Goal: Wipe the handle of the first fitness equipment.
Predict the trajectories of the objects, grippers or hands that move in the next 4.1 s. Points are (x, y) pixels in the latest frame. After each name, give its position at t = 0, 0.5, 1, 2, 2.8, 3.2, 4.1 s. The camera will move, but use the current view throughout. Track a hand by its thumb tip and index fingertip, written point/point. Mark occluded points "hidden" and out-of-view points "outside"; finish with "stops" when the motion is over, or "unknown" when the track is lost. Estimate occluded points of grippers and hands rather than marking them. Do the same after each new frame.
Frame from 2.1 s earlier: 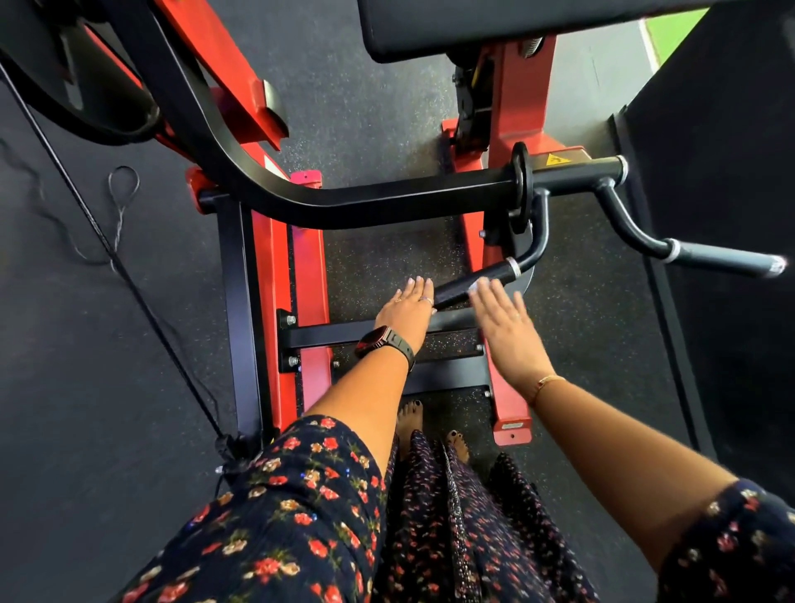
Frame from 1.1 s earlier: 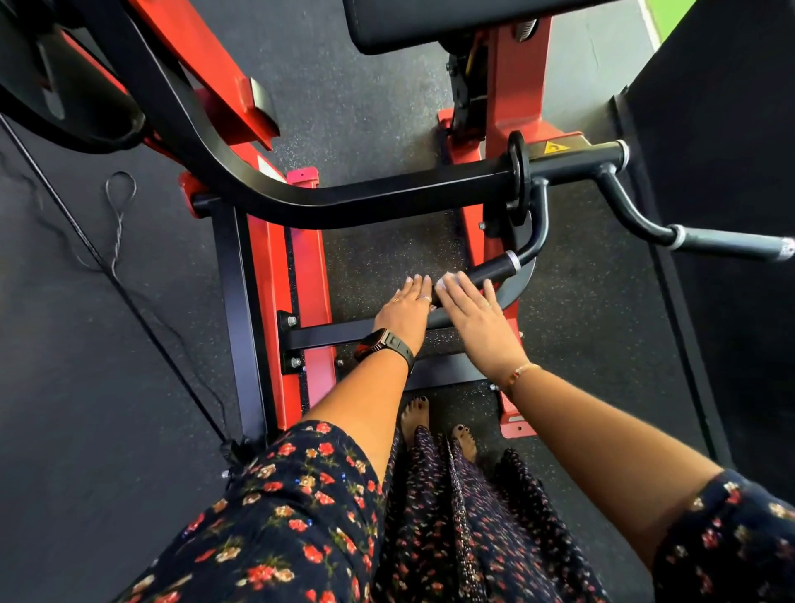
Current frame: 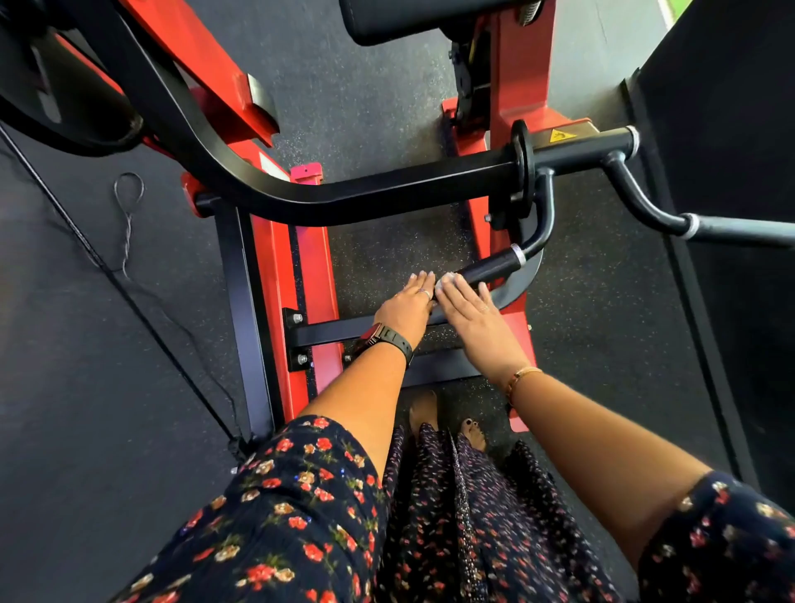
folded white wipe: (441, 282) (440, 275) (466, 254) (498, 244) (503, 249) (506, 252) (544, 282)
left hand: (423, 294)/(427, 265) (420, 294)/(427, 265) (424, 295)/(425, 265) (428, 298)/(424, 266) (437, 309)/(453, 260) (428, 309)/(451, 260) (512, 237)/(529, 248)
right hand: (478, 321)/(443, 287) (471, 309)/(443, 270) (489, 291)/(464, 249) (529, 294)/(500, 249) (531, 288)/(510, 234) (529, 309)/(500, 255) (562, 268)/(538, 259)

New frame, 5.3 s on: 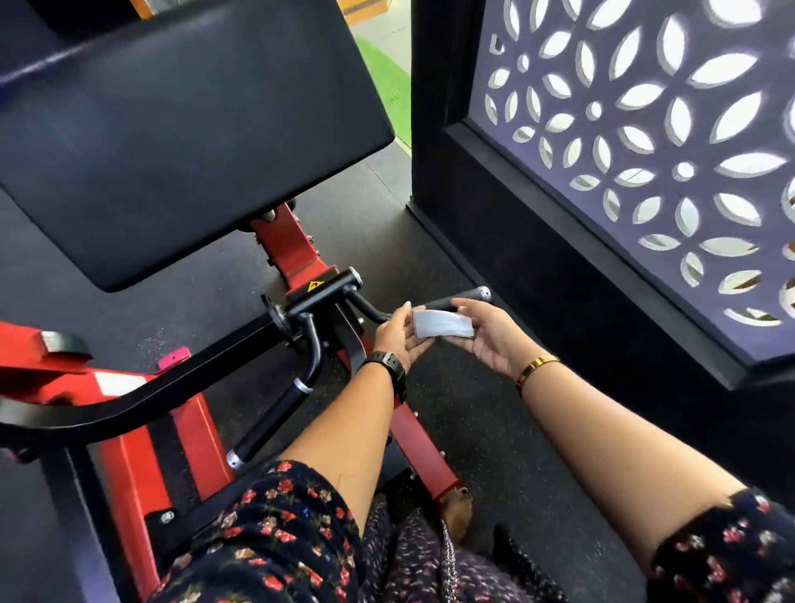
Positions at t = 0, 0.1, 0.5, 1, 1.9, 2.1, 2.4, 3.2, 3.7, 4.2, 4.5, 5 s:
folded white wipe: (443, 324) (447, 321) (455, 309) (416, 299) (452, 289) (418, 300) (422, 301) (433, 302) (442, 300) (444, 304) (449, 288) (462, 286)
left hand: (412, 306)/(425, 311) (413, 304)/(427, 309) (396, 305)/(397, 292) (417, 318)/(397, 281) (420, 317)/(413, 287) (415, 313)/(411, 285) (420, 317)/(410, 286) (417, 316)/(409, 285) (417, 315)/(412, 288) stops
right hand: (456, 309)/(446, 305) (455, 313)/(449, 302) (456, 302)/(449, 298) (429, 314)/(418, 298) (463, 324)/(453, 289) (431, 330)/(415, 307) (468, 320)/(460, 287) (449, 330)/(434, 302) (458, 333)/(443, 299) (458, 338)/(445, 305) (459, 321)/(446, 290) (471, 320)/(462, 285)

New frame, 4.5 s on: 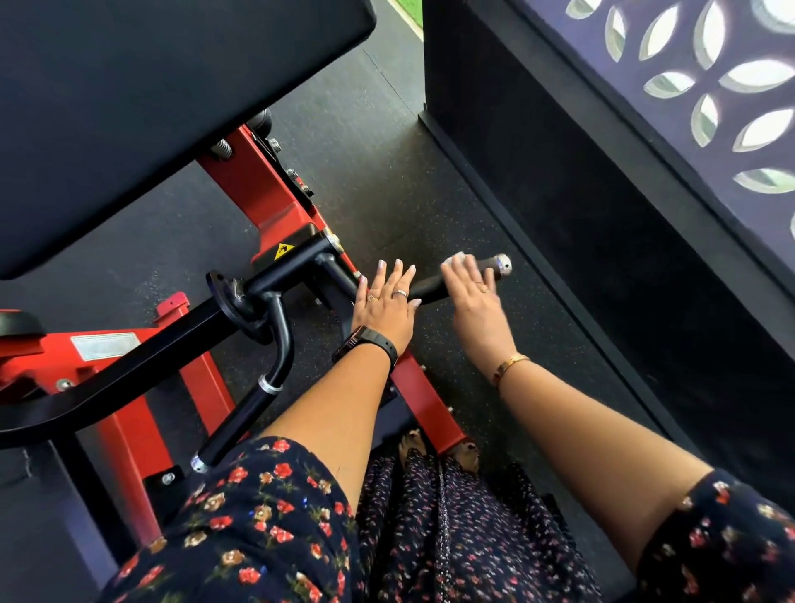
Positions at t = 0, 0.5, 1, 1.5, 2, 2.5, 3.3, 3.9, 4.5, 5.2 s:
folded white wipe: (455, 259) (473, 256) (481, 250) (495, 251) (496, 248) (496, 257) (502, 259) (514, 273) (507, 278) (455, 305)
right hand: (466, 303)/(451, 262) (482, 302)/(473, 255) (500, 296)/(485, 248) (515, 301)/(497, 251) (517, 294)/(496, 250) (517, 311)/(500, 261) (499, 265)/(496, 252) (503, 284)/(508, 258) (491, 288)/(491, 268) (453, 294)/(449, 282)

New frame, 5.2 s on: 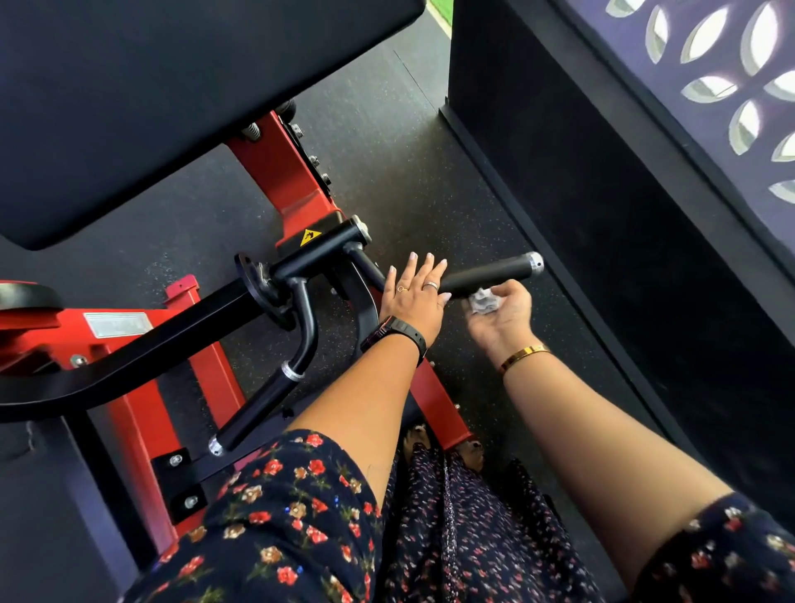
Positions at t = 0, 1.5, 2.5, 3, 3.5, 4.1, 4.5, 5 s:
folded white wipe: (484, 301) (506, 250) (443, 284) (446, 278) (439, 269) (442, 271) (504, 253) (508, 251)
left hand: (444, 289)/(440, 254) (442, 287)/(434, 250) (430, 289)/(420, 251) (431, 290)/(420, 252) (424, 287)/(420, 252) (422, 287)/(421, 250) (438, 292)/(422, 253) (437, 292)/(422, 254)
right hand: (484, 290)/(479, 278) (512, 290)/(508, 248) (466, 333)/(440, 290) (469, 324)/(446, 280) (446, 313)/(436, 270) (443, 317)/(434, 274) (516, 297)/(509, 249) (521, 297)/(512, 251)

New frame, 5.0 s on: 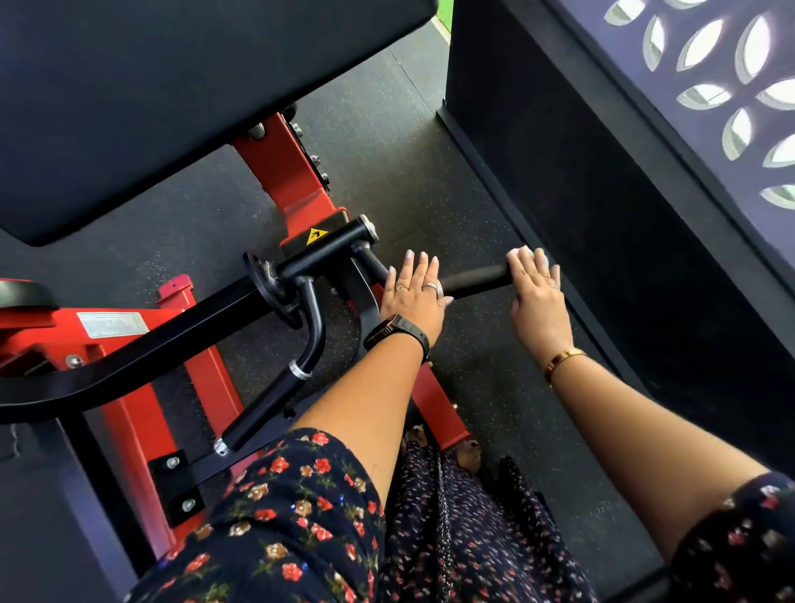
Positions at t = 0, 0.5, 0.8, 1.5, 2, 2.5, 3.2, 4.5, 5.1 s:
folded white wipe: (514, 251) (493, 258) (480, 262) (449, 272) (459, 261) hidden hidden (451, 279) (452, 286)
right hand: (527, 295)/(518, 251) (501, 291)/(478, 259) (469, 293)/(457, 260) (468, 316)/(451, 275) (475, 298)/(463, 257) (501, 292)/(494, 260) (459, 288)/(450, 253) (465, 327)/(450, 283) (471, 333)/(449, 290)

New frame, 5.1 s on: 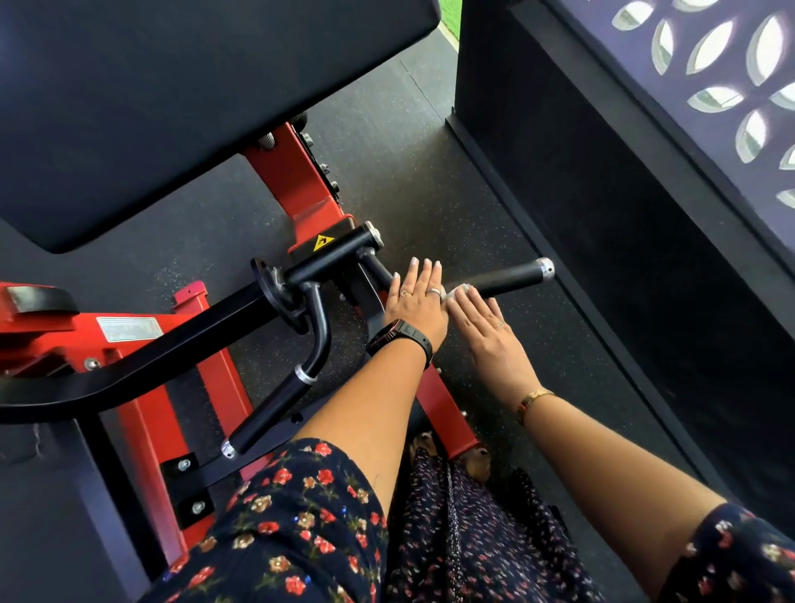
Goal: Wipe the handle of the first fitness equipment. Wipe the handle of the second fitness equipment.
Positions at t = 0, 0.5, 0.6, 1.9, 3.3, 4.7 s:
folded white wipe: (456, 291) (449, 283) (449, 276) (544, 260) (465, 287) outside
left hand: (438, 293)/(432, 256) (432, 292)/(422, 255) (437, 294)/(427, 251) (486, 304)/(478, 259) (438, 265)/(465, 260) outside
right hand: (475, 339)/(453, 296) (458, 322)/(445, 292) (462, 313)/(446, 281) (545, 268)/(535, 246) (483, 310)/(453, 288) outside

